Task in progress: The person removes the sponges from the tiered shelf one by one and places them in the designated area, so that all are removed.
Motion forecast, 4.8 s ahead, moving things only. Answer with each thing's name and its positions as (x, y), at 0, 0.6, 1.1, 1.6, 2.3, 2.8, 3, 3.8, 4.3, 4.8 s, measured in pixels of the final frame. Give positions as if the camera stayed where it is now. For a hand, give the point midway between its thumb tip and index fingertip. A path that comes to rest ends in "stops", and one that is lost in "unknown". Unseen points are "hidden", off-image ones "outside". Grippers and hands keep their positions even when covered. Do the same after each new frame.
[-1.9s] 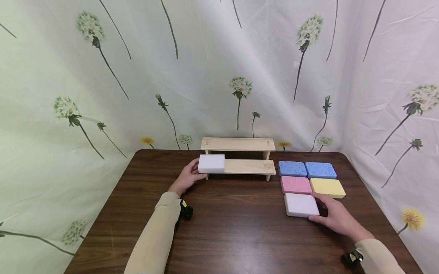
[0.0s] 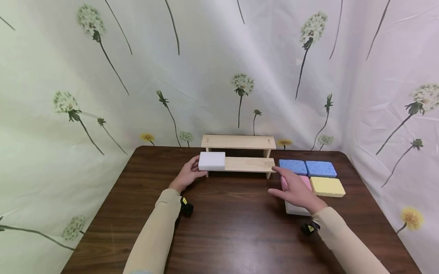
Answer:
white sponge: (212, 161) (212, 161) (212, 161) (212, 161) (212, 161) (212, 161) (212, 161) (214, 161) (217, 161) (222, 161)
right hand: (262, 178) (242, 170) (230, 166) (222, 164) (216, 160) (214, 158) (212, 158) (214, 159) (217, 159) (222, 160)

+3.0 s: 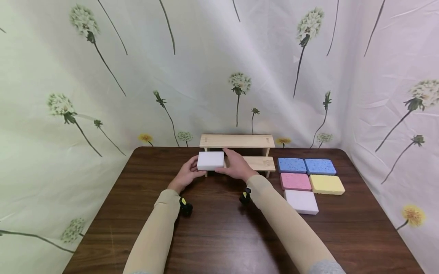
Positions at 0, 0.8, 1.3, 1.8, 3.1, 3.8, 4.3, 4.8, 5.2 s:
white sponge: (211, 161) (212, 161) (216, 161) (221, 161) (237, 169) (245, 172) (253, 172) (260, 174) (267, 175)
right hand: (211, 158) (212, 159) (215, 159) (220, 160) (236, 167) (244, 170) (252, 172) (259, 174) (266, 174)

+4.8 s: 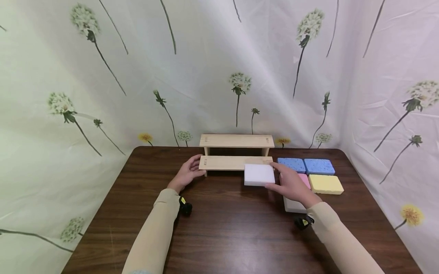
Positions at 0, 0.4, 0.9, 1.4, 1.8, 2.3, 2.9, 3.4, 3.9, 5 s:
white sponge: (259, 174) (266, 174) (275, 175) (281, 179) (288, 181) (294, 184) (302, 188) (307, 191) (313, 193) (332, 199)
right hand: (258, 173) (266, 174) (275, 176) (281, 179) (287, 182) (293, 185) (301, 189) (306, 191) (312, 194) (332, 199)

